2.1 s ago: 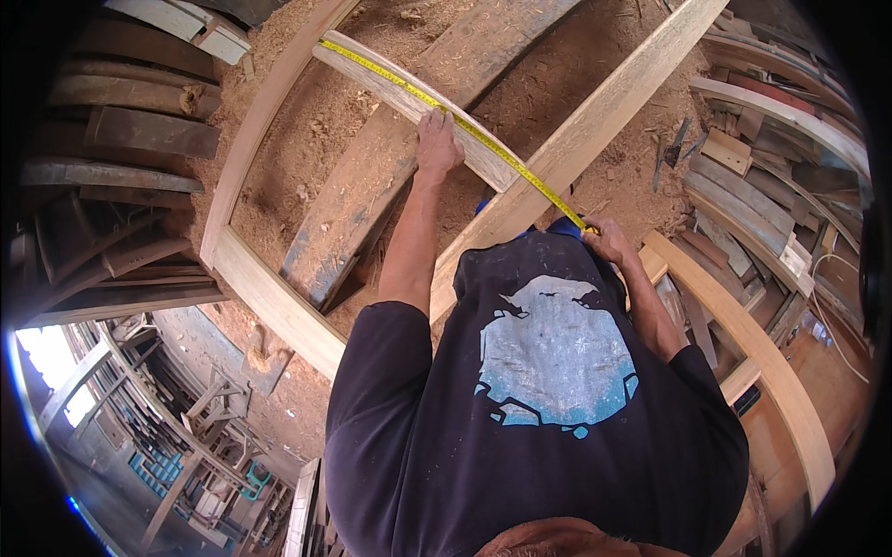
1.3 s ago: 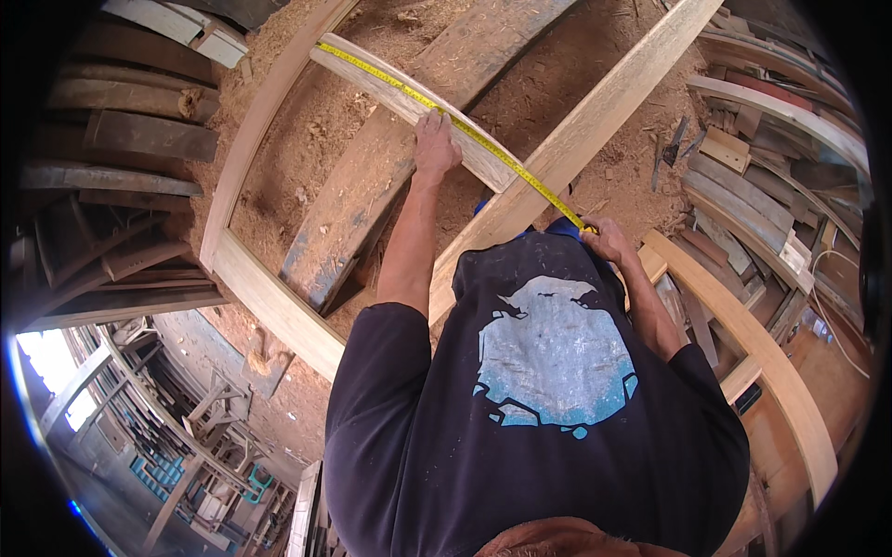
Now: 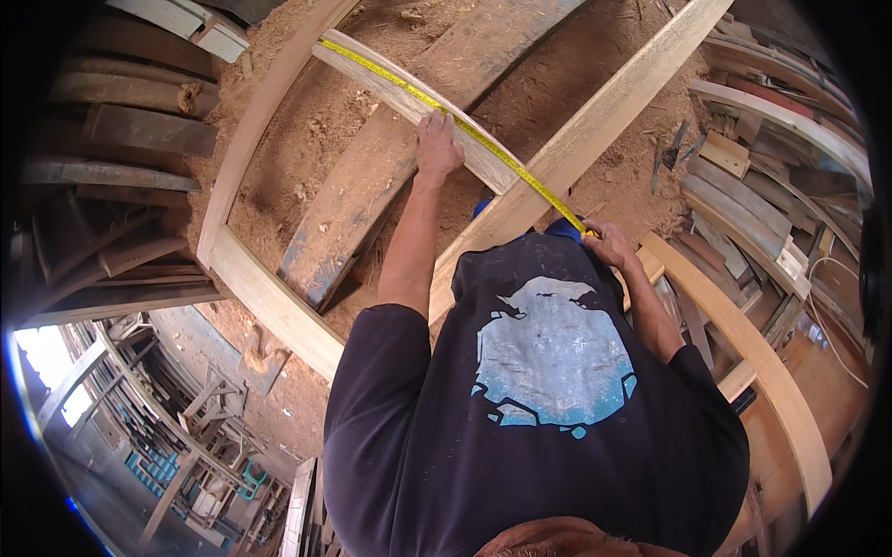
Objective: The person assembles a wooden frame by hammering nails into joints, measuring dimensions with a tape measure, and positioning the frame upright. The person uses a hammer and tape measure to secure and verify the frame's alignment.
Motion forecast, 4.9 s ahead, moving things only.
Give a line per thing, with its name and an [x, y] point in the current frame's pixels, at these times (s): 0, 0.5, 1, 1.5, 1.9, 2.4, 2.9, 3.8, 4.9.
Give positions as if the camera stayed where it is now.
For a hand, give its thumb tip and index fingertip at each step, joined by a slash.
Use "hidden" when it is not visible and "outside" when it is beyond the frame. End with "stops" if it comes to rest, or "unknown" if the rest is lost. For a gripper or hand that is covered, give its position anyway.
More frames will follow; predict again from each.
yellow tape measure: [591, 235] [591, 235] [593, 236] [563, 224] [567, 228] [589, 227] [574, 239] [466, 286] [428, 372]
pale wooden door frame with whitish crossbar: [417, 106] [417, 106] [421, 106] [426, 97] [422, 102] [420, 101] [415, 103] [415, 103] [460, 168]
left hand: [455, 143]/[447, 115] [454, 144]/[436, 114] [510, 191]/[482, 178] [510, 188]/[490, 175] [478, 169]/[460, 164] [507, 180]/[488, 176] [510, 206]/[497, 197] [332, 335]/[307, 349] [340, 357]/[337, 342]
right hand: [586, 239]/[584, 224] [586, 240]/[584, 226] [588, 238]/[584, 223] [563, 228]/[557, 211] [565, 230]/[560, 221] [582, 219]/[579, 209] [564, 233]/[556, 223] [455, 286]/[455, 273] [421, 376]/[427, 361]

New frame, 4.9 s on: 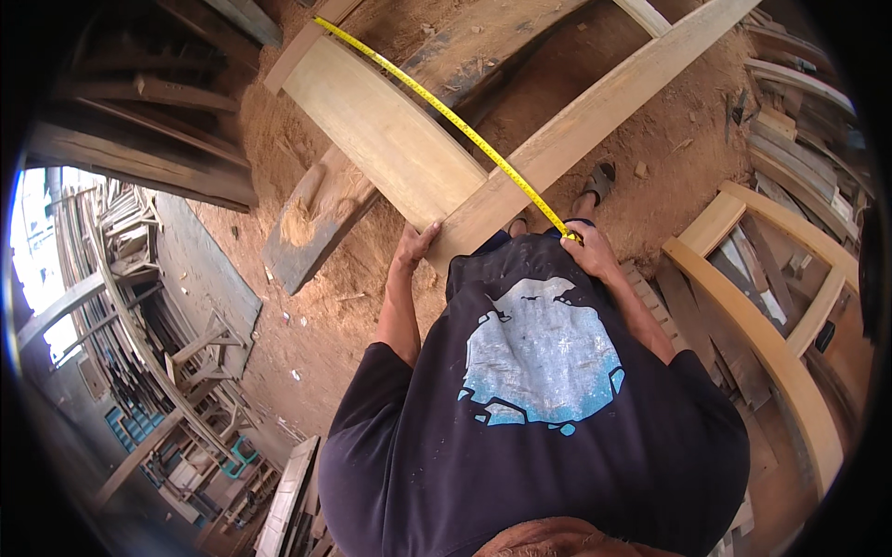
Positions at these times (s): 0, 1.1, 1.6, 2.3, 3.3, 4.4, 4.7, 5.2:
yellow tape measure: [571, 238] [576, 228] [609, 192] [717, 200] hidden hidden hidden hidden
pale wooden door frame with whitish crossbar: [630, 7] outside outside stops
left hand: [438, 222]/[430, 211] [434, 227]/[425, 213] [488, 150]/[462, 120] [592, 65]/[580, 18] [611, 17]/[577, 11] outside outside outside
right hand: [565, 240]/[569, 226] [565, 228]/[564, 216] [596, 183]/[591, 176] [708, 183]/[710, 174] [753, 171]/[746, 172] unknown

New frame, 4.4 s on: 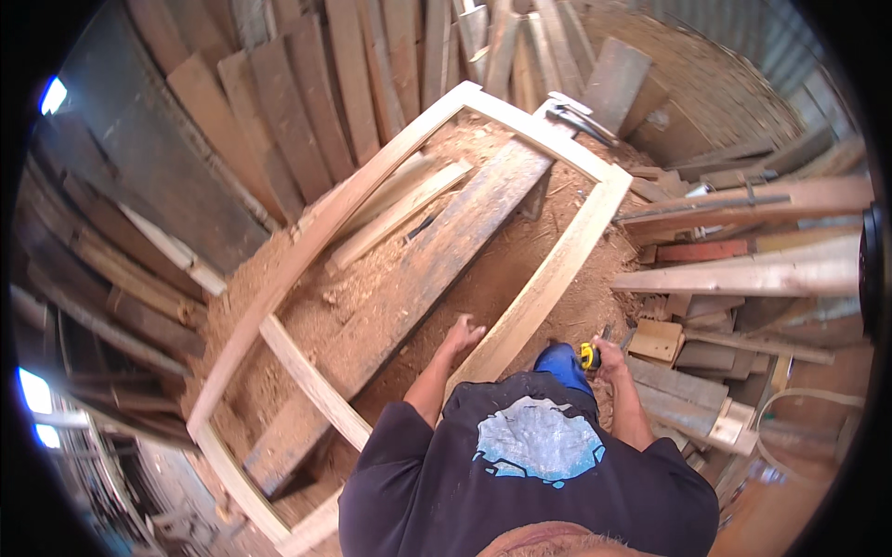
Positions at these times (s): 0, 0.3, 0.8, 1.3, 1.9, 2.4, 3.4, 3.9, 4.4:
yellow tape measure: [590, 356] [576, 252] [520, 175] [505, 188] stops
left hand: [487, 331]/[470, 318] [487, 327]/[473, 321] [510, 373]/[480, 382] [500, 367]/[484, 380] [385, 385]/[367, 393] [349, 396]/[333, 403] [287, 348]/[288, 358] [263, 322]/[270, 323] [251, 316]/[257, 319]
right hand: [596, 337]/[590, 343] [574, 238]/[569, 238] [515, 185]/[517, 172] [507, 200]/[507, 179] [538, 238]/[544, 221] [568, 311]/[560, 296] [560, 306]/[557, 317] stops

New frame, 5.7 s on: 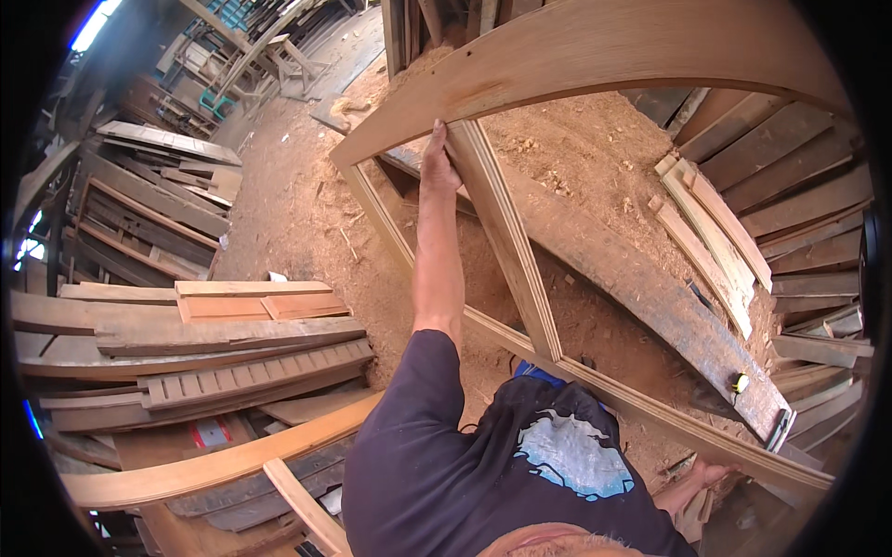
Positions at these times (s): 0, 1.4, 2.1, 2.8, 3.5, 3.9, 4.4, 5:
pale wooden door frame with whitish crossbar: [507, 237] [305, 256] [232, 272] [257, 242] [235, 247] [231, 241] [196, 199] [161, 188]
left hand: [438, 121]/[454, 114] [251, 234]/[258, 228] [257, 253]/[164, 264] [196, 282]/[157, 270] [171, 286]/[136, 278] [162, 261]/[134, 259] [153, 265]/[135, 286] [154, 293]/[138, 324]
right hand: [740, 468]/[734, 450] [576, 486]/[707, 130] [98, 274]/[96, 231] [232, 173]/[230, 171] [322, 253]/[326, 253] [304, 264]/[302, 265] [306, 220]/[306, 224] [266, 249]/[275, 251]

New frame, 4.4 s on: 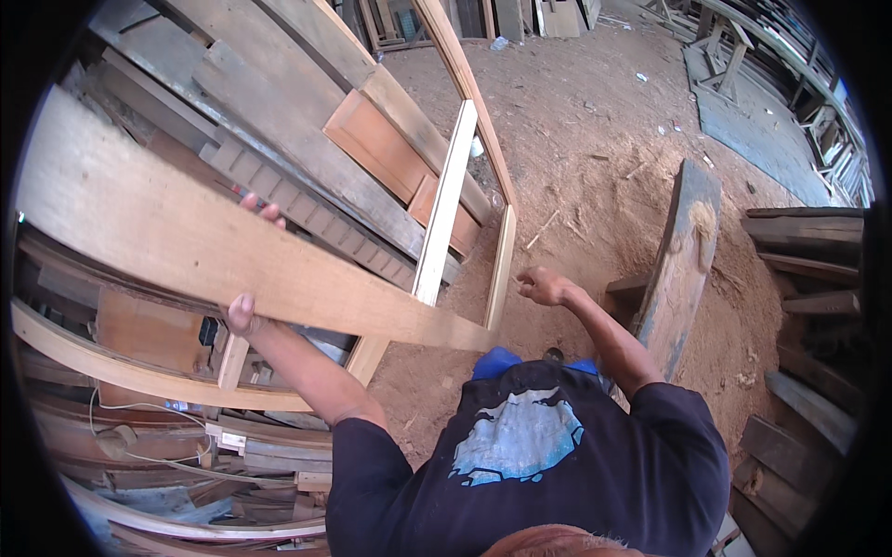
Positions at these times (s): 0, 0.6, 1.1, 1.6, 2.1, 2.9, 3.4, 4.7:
pale wooden door frame with whitish crossbar: [446, 199] [427, 166] [432, 173] [437, 181] [424, 176] [468, 186] [452, 188] [257, 379]
left hand: [251, 292]/[228, 204] [233, 303]/[210, 230] [236, 328]/[215, 243] [243, 378]/[234, 400] [327, 378]/[312, 384] [443, 405]/[444, 379] [425, 455]/[420, 424] [270, 515]/[269, 498]
right hand: [519, 289]/[519, 277] [476, 208]/[478, 218] [437, 177]/[438, 187] [493, 69]/[487, 73] [452, 20]/[443, 32] [495, 5]/[480, 22] outside/[498, 5] [314, 138]/[314, 155]

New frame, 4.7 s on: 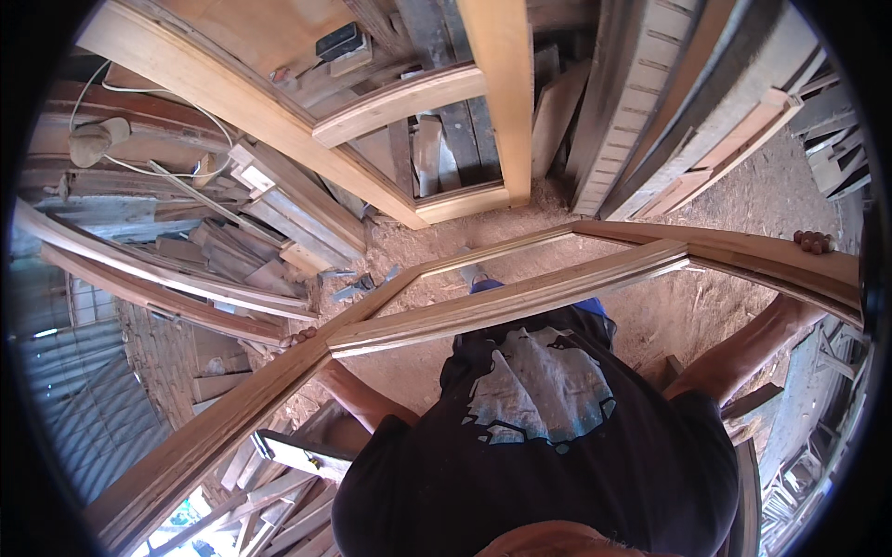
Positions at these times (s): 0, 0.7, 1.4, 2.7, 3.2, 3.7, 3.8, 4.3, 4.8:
pale wooden door frame with whitish crossbar: [513, 297] [400, 196] [393, 188] [382, 172] [392, 162] [403, 138] [382, 145] [401, 125] [388, 127]
left hand: [274, 358]/[291, 343] [259, 276]/[270, 263] [260, 266]/[274, 255] [258, 251]/[267, 241] [259, 249]/[269, 242] [276, 202]/[271, 202] [262, 209]/[262, 205] [272, 177]/[281, 177] [230, 161]/[233, 152]
right hand: [846, 279]/[824, 244] [778, 161]/[746, 141] [769, 151]/[737, 129] [749, 107]/[719, 99] [731, 84]/[705, 80] [663, 8]/[644, 4] outside outside outside

